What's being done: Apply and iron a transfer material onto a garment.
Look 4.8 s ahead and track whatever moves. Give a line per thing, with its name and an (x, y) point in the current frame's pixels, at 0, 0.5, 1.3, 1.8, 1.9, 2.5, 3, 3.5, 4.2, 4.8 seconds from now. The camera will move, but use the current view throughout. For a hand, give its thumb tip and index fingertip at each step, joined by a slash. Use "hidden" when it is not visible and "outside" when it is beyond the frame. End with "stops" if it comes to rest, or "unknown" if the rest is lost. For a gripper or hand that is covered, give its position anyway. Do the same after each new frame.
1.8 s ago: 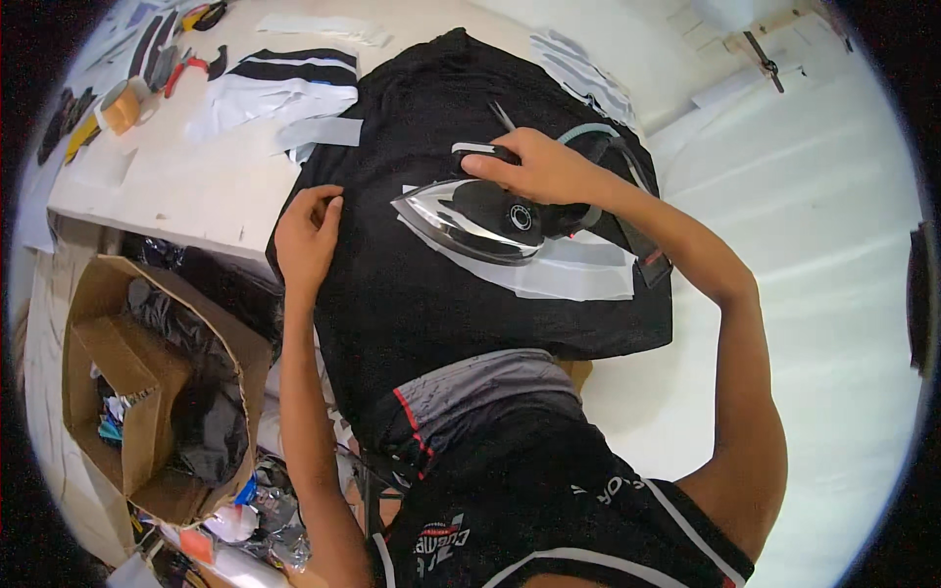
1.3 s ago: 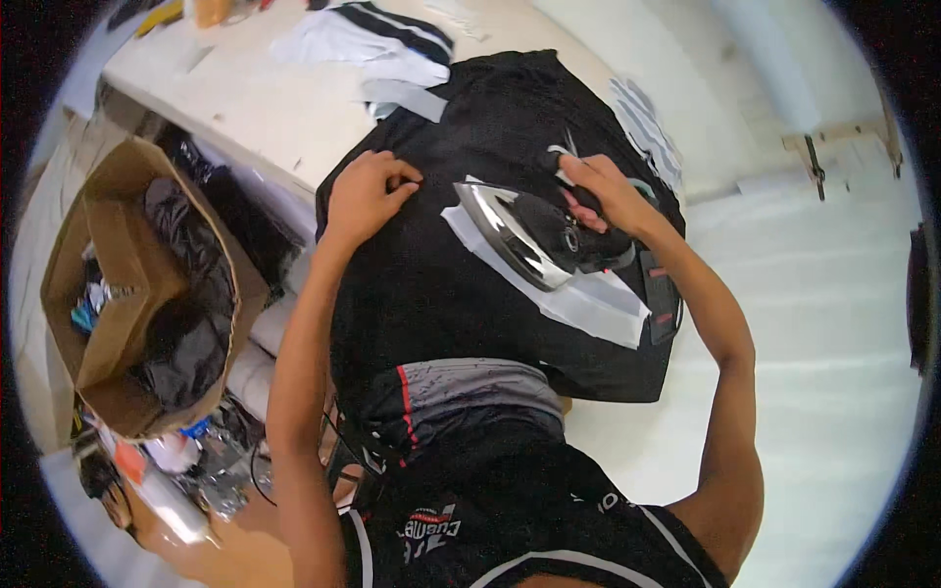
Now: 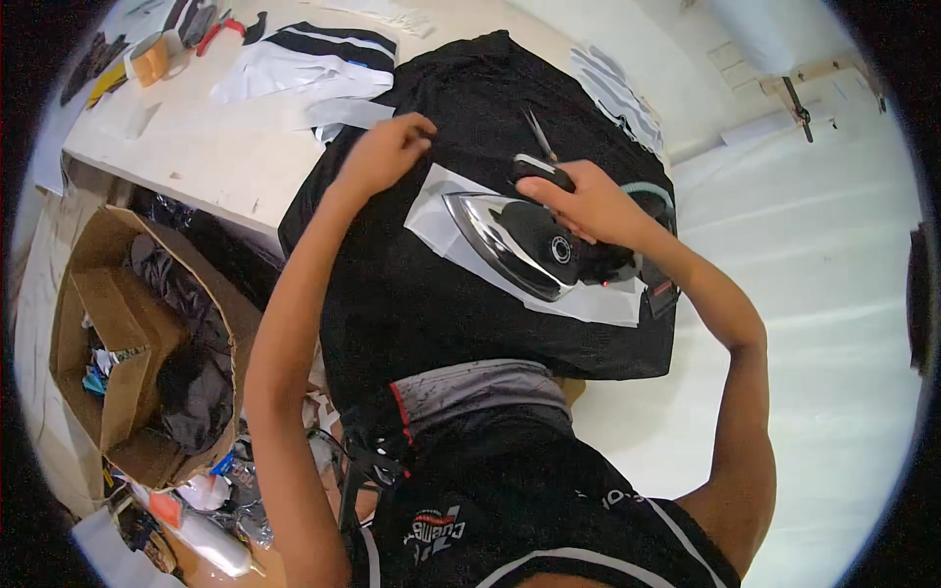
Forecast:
black and chrome clothes iron: (529, 240) (503, 229) (500, 229) (504, 232) (506, 232) (506, 225) (512, 224) (504, 231) (507, 246) (509, 246)
left hand: (423, 146)/(425, 136) (364, 261)/(365, 248) (420, 278)/(427, 249) (420, 277)/(425, 248) (420, 278)/(426, 248) (423, 286)/(435, 250) (410, 272)/(414, 240) (400, 216)/(376, 206) (401, 215)/(375, 204) (411, 223)/(374, 204)
right hand: (524, 183)/(559, 214) (483, 192)/(514, 202) (481, 191)/(507, 199) (493, 184)/(529, 209) (496, 180)/(533, 207) (491, 179)/(525, 198) (494, 176)/(533, 196) (486, 187)/(523, 202) (492, 214)/(514, 214) (497, 205)/(524, 217)

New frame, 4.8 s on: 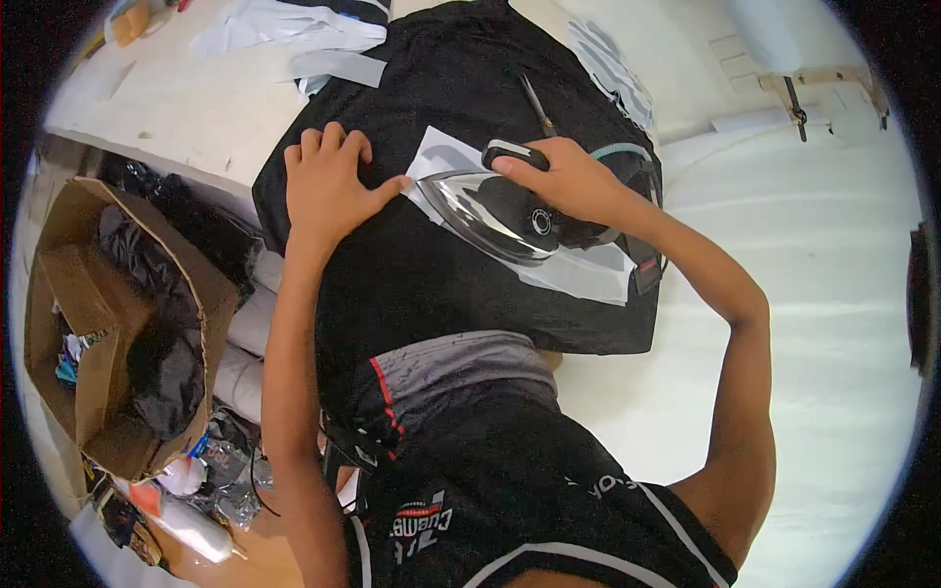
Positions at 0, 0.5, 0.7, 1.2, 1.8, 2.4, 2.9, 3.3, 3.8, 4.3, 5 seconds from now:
black and chrome clothes iron: (507, 212) (524, 205) (564, 209) (683, 259) (656, 246) (667, 244) stops
small translucent white transfer piece: hidden (431, 195) (431, 195) (425, 182) (360, 144) (472, 206) (491, 233) (482, 238) (472, 244) (468, 250) (482, 259)
left hand: (397, 183)/(359, 162) (403, 188)/(361, 161) (398, 186)/(362, 162) (425, 197)/(418, 184) (357, 143)/(355, 151) (485, 198)/(477, 198) (481, 220)/(476, 223) (478, 235)/(475, 241) (460, 234)/(459, 251) (449, 250)/(448, 245) (464, 257)/(459, 262)
right hand: (495, 167)/(520, 182) (533, 154)/(551, 182) (597, 152)/(605, 190) (717, 209)/(710, 248) (665, 202)/(666, 228) (590, 223)/(593, 189) (528, 248)/(522, 247) (518, 248)/(514, 247) (510, 261)/(504, 260) (516, 260)/(505, 252) (507, 277)/(520, 277)

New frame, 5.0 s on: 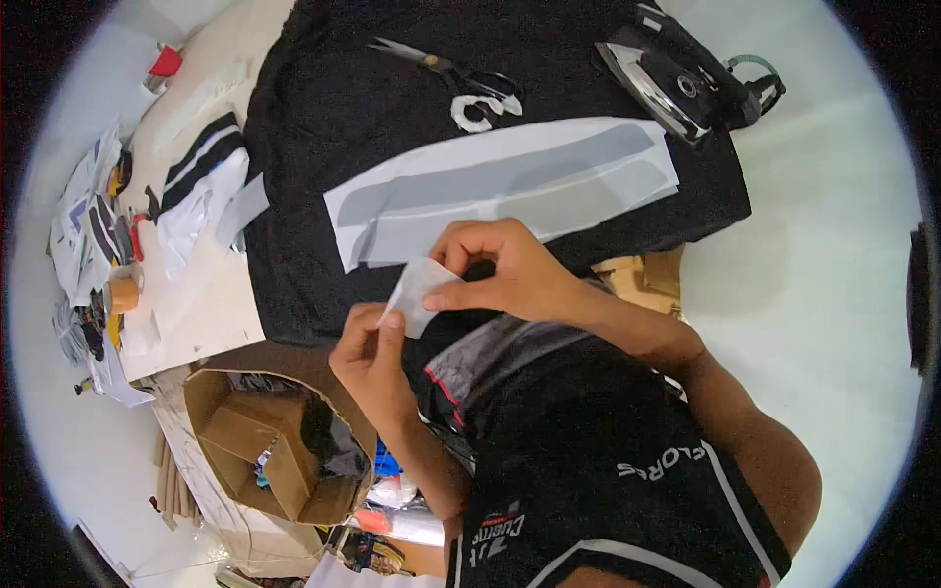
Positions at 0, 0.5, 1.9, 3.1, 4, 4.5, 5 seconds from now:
small translucent white transfer piece: (419, 294) (399, 243) (424, 274) (369, 240) (363, 237) (352, 234) (353, 233)
left hand: (395, 312)/(397, 316) (346, 279)/(357, 271) (382, 307)/(380, 304) (340, 263)/(339, 248) (338, 246)/(332, 251) (333, 249)/(325, 255) (326, 244)/(318, 245)
right hand: (438, 309)/(460, 292) (418, 248)/(423, 236) (438, 250)/(437, 239) (402, 236)/(384, 234) (406, 265)/(386, 223) (396, 295)/(373, 253) (402, 299)/(378, 250)

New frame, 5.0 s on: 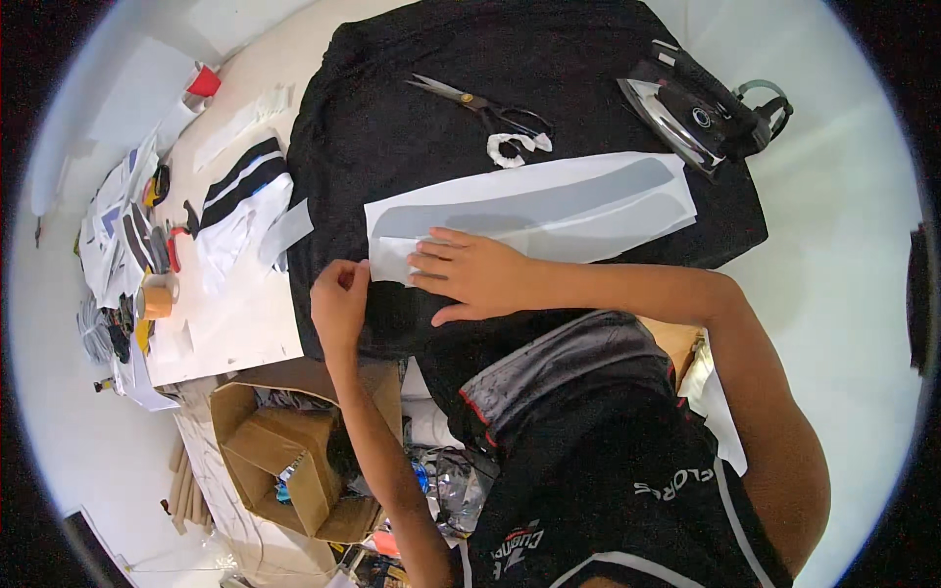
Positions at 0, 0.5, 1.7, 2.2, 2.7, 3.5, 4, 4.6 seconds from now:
black and chrome clothes iron: (691, 112) (691, 112) (687, 115) (439, 218) (416, 251) (414, 242) (418, 238) (421, 237)
small translucent white transfer piece: (394, 260) (396, 258) (389, 279) stops
left hand: (368, 270)/(359, 270) (412, 297)/(388, 257) (338, 294)/(318, 267) (320, 300)/(304, 276) (315, 302)/(300, 275) (323, 298)/(312, 275) (373, 310)/(366, 300) (453, 309)/(436, 283)
right hand: (440, 323)/(418, 278) (442, 324)/(418, 269) (645, 55)/(674, 69) (366, 198)/(434, 157) (367, 256)/(413, 208) (377, 231)/(415, 202) (360, 235)/(408, 189) (356, 249)/(413, 203)

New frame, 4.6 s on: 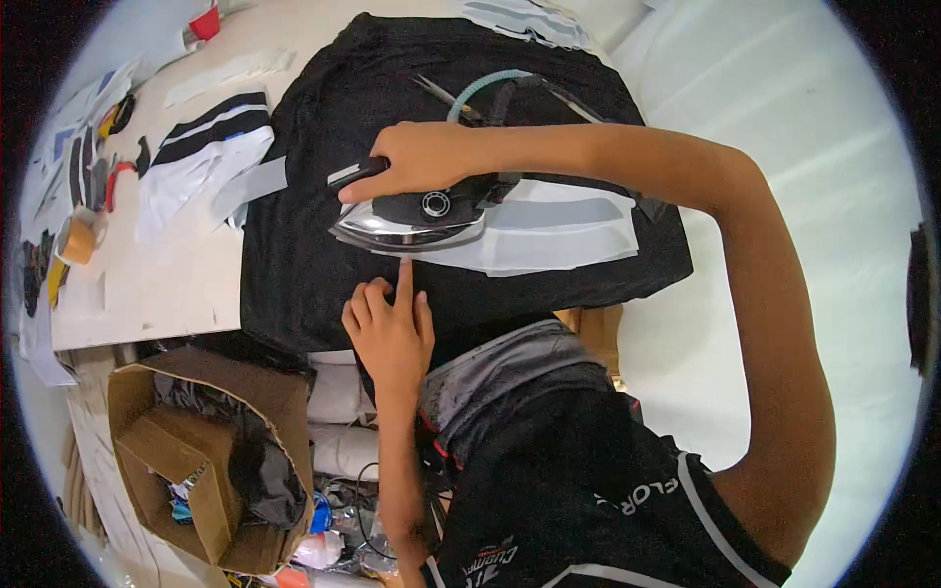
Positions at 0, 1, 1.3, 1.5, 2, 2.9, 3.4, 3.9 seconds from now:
black and chrome clothes iron: (415, 210) (418, 203) (417, 197) (417, 189) (431, 165) (576, 210) (665, 171) (645, 161)
small translucent white transfer piece: (382, 239) (382, 239) (382, 239) (382, 239) (382, 239) (419, 237) (237, 410) hidden
left hand: (419, 296)/(407, 266) (420, 295)/(416, 258) (422, 293)/(419, 254) (422, 294)/(419, 255) (421, 294)/(420, 257) (434, 246)/(439, 253) (227, 446)/(217, 442) (222, 416)/(200, 407)
right hand: (348, 204)/(404, 182) (350, 188)/(406, 168) (348, 176)/(413, 167) (347, 164)/(414, 155) (380, 119)/(452, 122) (606, 162)/(610, 178) (692, 105)/(700, 149) (635, 114)/(650, 141)

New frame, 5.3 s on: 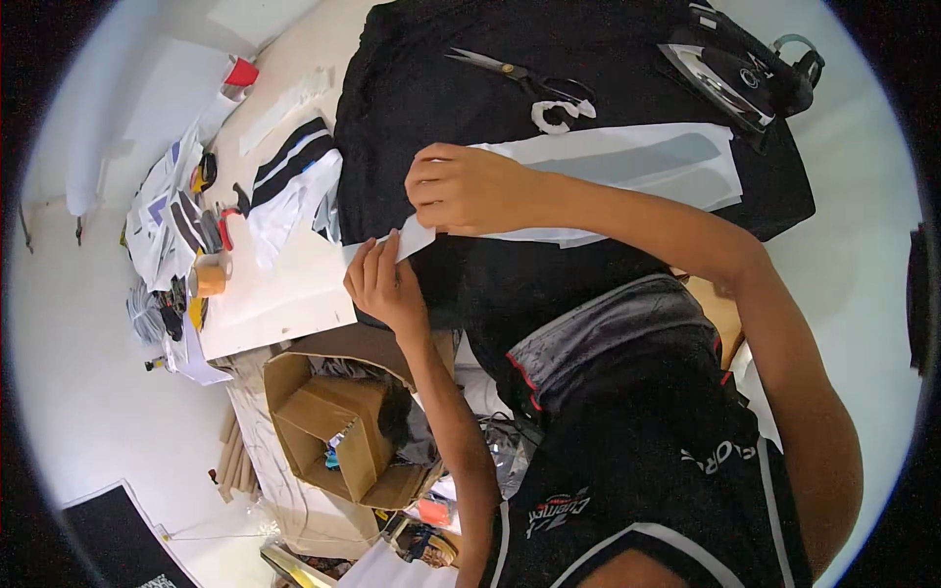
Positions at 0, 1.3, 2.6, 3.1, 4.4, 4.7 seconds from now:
long translucent white transfer strip: (404, 241) (417, 257) (348, 254) (336, 280) (411, 245) (412, 242)
left hand: (396, 254)/(393, 233) (440, 257)/(396, 223) (319, 231)/(314, 231) (326, 256)/(328, 253) (391, 227)/(386, 234) (395, 228)/(387, 234)
right hand: (441, 229)/(436, 221) (437, 247)/(441, 247) (445, 277)/(442, 220) (609, 218)/(620, 166) (555, 115)/(559, 96) (560, 112)/(566, 91)

